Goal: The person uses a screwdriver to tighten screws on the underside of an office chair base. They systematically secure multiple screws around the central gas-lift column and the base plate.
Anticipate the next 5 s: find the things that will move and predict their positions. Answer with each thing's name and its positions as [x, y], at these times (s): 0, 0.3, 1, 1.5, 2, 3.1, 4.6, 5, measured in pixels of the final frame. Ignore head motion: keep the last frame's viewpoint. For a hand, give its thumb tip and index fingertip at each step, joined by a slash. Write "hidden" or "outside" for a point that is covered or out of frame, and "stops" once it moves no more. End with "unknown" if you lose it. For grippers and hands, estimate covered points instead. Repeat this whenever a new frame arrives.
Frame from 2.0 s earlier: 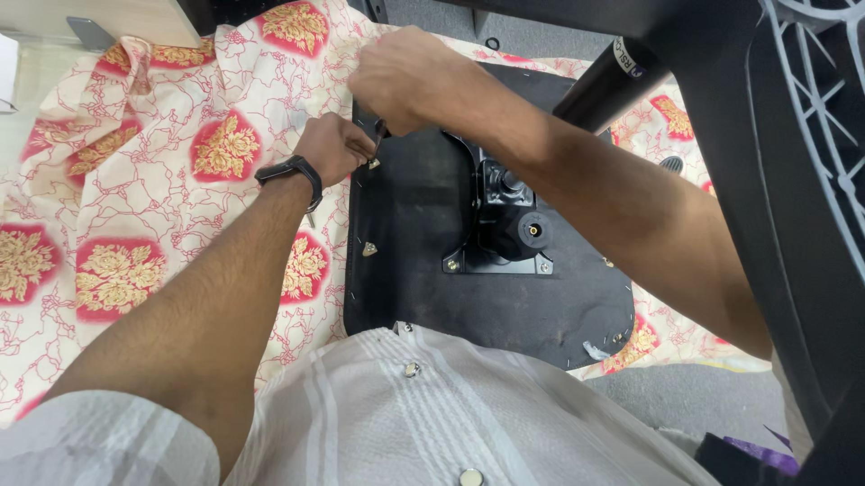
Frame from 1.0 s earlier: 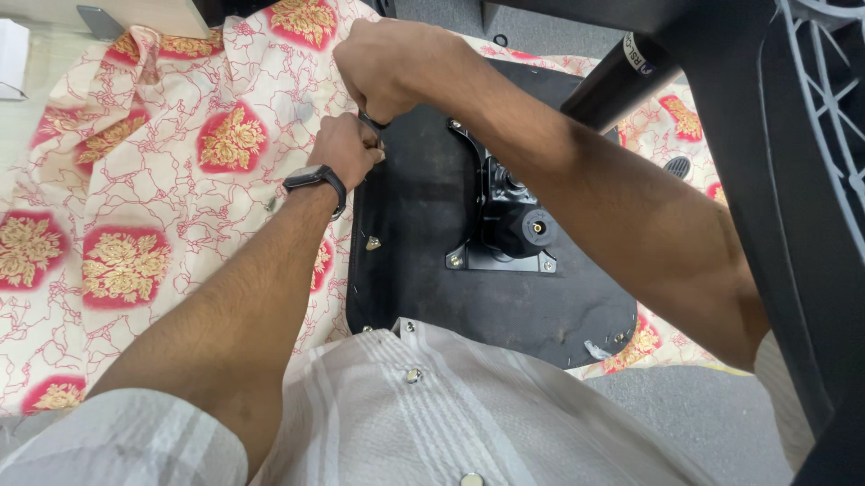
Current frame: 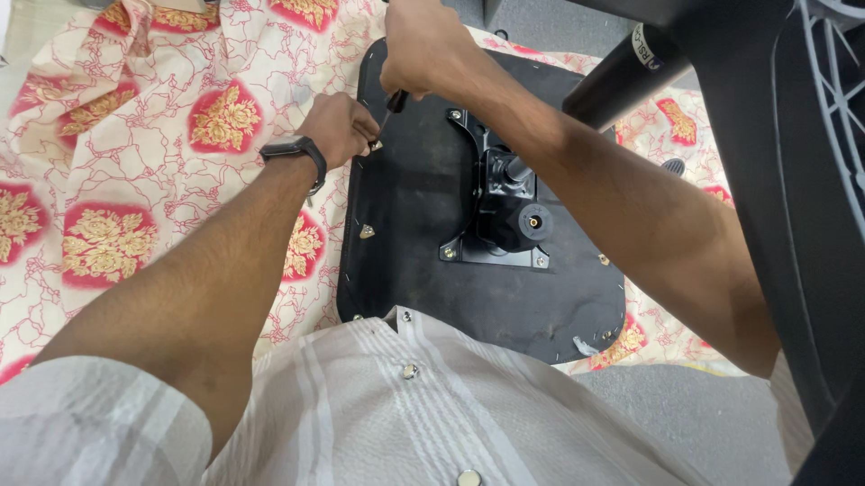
left hand: [360, 137]/[375, 128] [375, 144]/[374, 135] [374, 140]/[374, 136] [376, 141]/[374, 136] [381, 141]/[382, 133] [378, 136]/[373, 134] [360, 150]/[375, 128] [385, 128]/[378, 112]
right hand: [400, 80]/[414, 78] [409, 96]/[393, 75] [401, 95]/[381, 90] [403, 98]/[409, 91] [404, 94]/[416, 86] [404, 94]/[378, 77] [403, 93]/[395, 89] [334, 97]/[317, 82]

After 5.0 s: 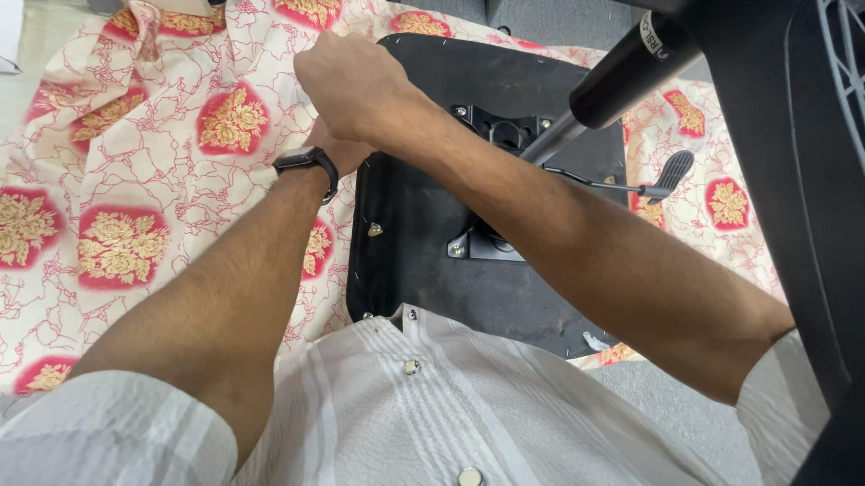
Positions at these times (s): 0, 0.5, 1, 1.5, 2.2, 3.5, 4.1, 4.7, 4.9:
black-handled screwdriver: hidden hidden hidden [411, 115] [409, 175] hidden hidden hidden hidden
left hand: [391, 126]/[383, 111] [381, 135]/[379, 132] [381, 135]/[380, 132] [385, 143]/[390, 133] [325, 178]/[325, 171] [284, 214]/[259, 185] [289, 198]/[290, 182] [261, 175]/[265, 163] [251, 176]/[260, 171]
right hand: [339, 97]/[323, 82] [385, 103]/[379, 84] [382, 113]/[375, 80] [419, 100]/[425, 94] [428, 172]/[430, 167] [397, 171]/[404, 156] [391, 175]/[395, 158] stops

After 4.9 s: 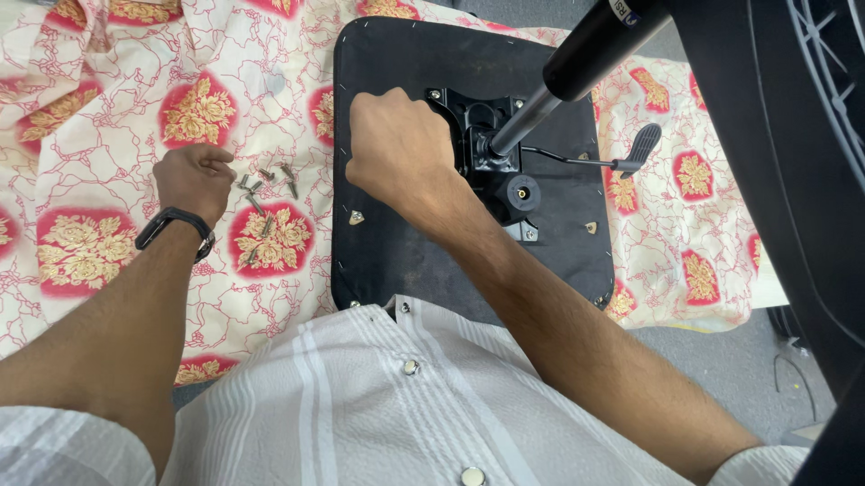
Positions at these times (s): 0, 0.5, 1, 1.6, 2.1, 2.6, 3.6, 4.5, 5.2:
black-handled screwdriver: hidden hidden hidden hidden hidden hidden hidden [405, 168] [530, 165]
handful of short screws: [255, 180] [252, 176] [258, 178] [269, 161] hidden hidden hidden [277, 127] [352, 181]
left hand: [221, 167]/[229, 162] [259, 190]/[233, 176] [261, 195]/[242, 179] [261, 167]/[268, 155] [282, 179]/[271, 172] [290, 169]/[277, 160] [286, 170]/[267, 157] [275, 115]/[278, 117] [359, 164]/[367, 164]
right hand: [371, 160]/[378, 138] [371, 156]/[376, 137] [368, 160]/[373, 145] [365, 159]/[370, 143] [368, 162]/[369, 149] [361, 164]/[362, 147] [366, 166]/[369, 148] [405, 170]/[397, 152] [534, 138]/[529, 152]

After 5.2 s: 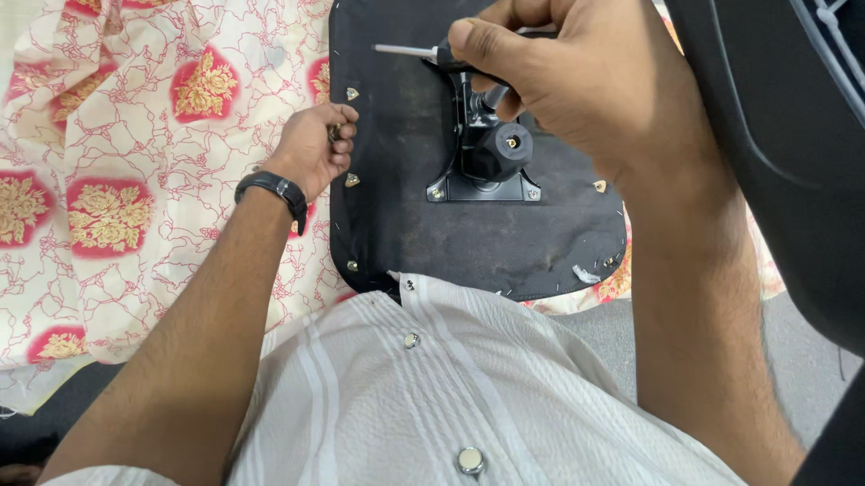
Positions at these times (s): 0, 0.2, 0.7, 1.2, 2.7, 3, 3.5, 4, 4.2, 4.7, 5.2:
black-handled screwdriver: [453, 57] [469, 54] [554, 89] [581, 93] [635, 108] [650, 103] [692, 93] [636, 133] [625, 155] [620, 143] [646, 134]
handful of short screws: [333, 132] [357, 146] hidden hidden hidden hidden [534, 199] [557, 183] [566, 177] [573, 188] [582, 176]
left hand: [342, 118]/[350, 117] [358, 139]/[369, 142] [413, 158]/[426, 166] [438, 166]/[454, 174] [458, 169]/[456, 177] [468, 168]/[468, 177] [543, 190]/[548, 198] [578, 168]/[582, 169] [573, 161]/[577, 158] [580, 170]/[591, 164] [594, 165]/[600, 152]
right hand: [445, 19]/[456, 47] [490, 24]/[498, 63] [567, 66]/[572, 84] [597, 66]/[603, 87] [648, 91]/[637, 105] [667, 83]/[659, 86] [713, 77]/[699, 89] [653, 158]/[640, 144] [626, 188]/[627, 177] [608, 177]/[628, 159] [622, 164]/[640, 158]

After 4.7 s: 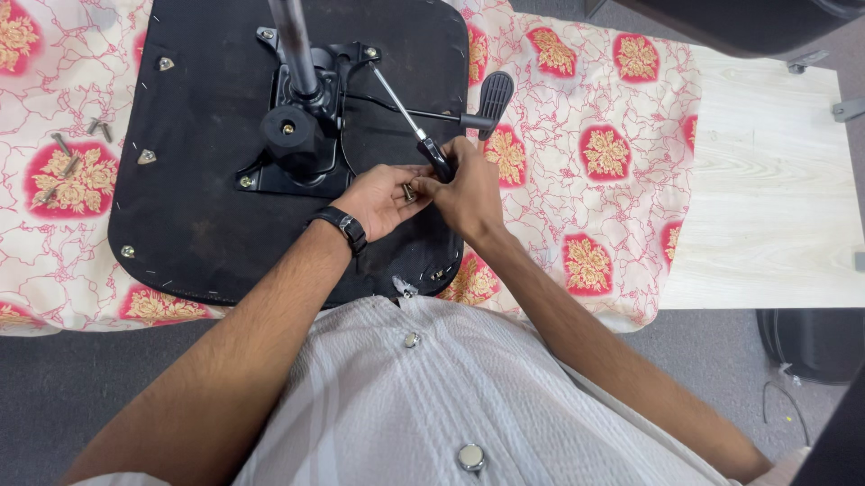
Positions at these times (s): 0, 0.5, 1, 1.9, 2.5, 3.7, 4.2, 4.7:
black-handled screwdriver: [427, 146] [452, 138] [462, 158] [495, 169] [424, 159] [436, 158] [480, 140] [498, 157]
small metal screw: hidden [417, 173] [424, 161] [445, 189] hidden [442, 193] stops
left hand: [414, 175]/[429, 170] [408, 167]/[425, 156] [420, 170]/[426, 160] [446, 194]/[445, 185] [448, 197]/[439, 189] [438, 204]/[436, 186] [450, 200]/[441, 194] [449, 200]/[442, 186]
right hand: [415, 181]/[439, 165] [428, 169]/[448, 164] [436, 164]/[441, 170] [510, 188]/[518, 172] [443, 189]/[459, 166] [446, 188]/[462, 173] [499, 153]/[503, 147] [510, 156]/[507, 135]

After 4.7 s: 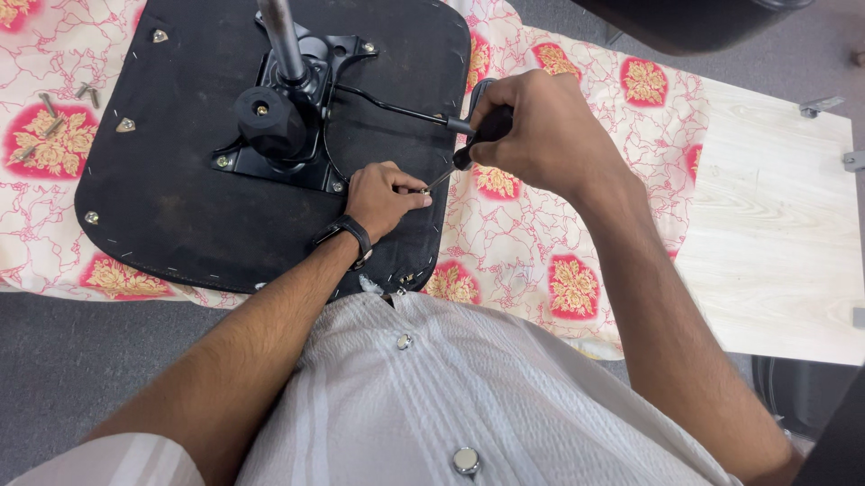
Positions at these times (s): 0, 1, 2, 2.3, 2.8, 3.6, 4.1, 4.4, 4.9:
black-handled screwdriver: [466, 154] [463, 151] [431, 137] [434, 131] stops
right hand: [479, 154]/[478, 133] [470, 142]/[477, 121] [433, 130]/[426, 100] [427, 118]/[421, 81] [428, 118]/[423, 78] [417, 141]/[453, 103] [409, 140]/[451, 107] [410, 145]/[445, 111] [424, 148]/[449, 128]

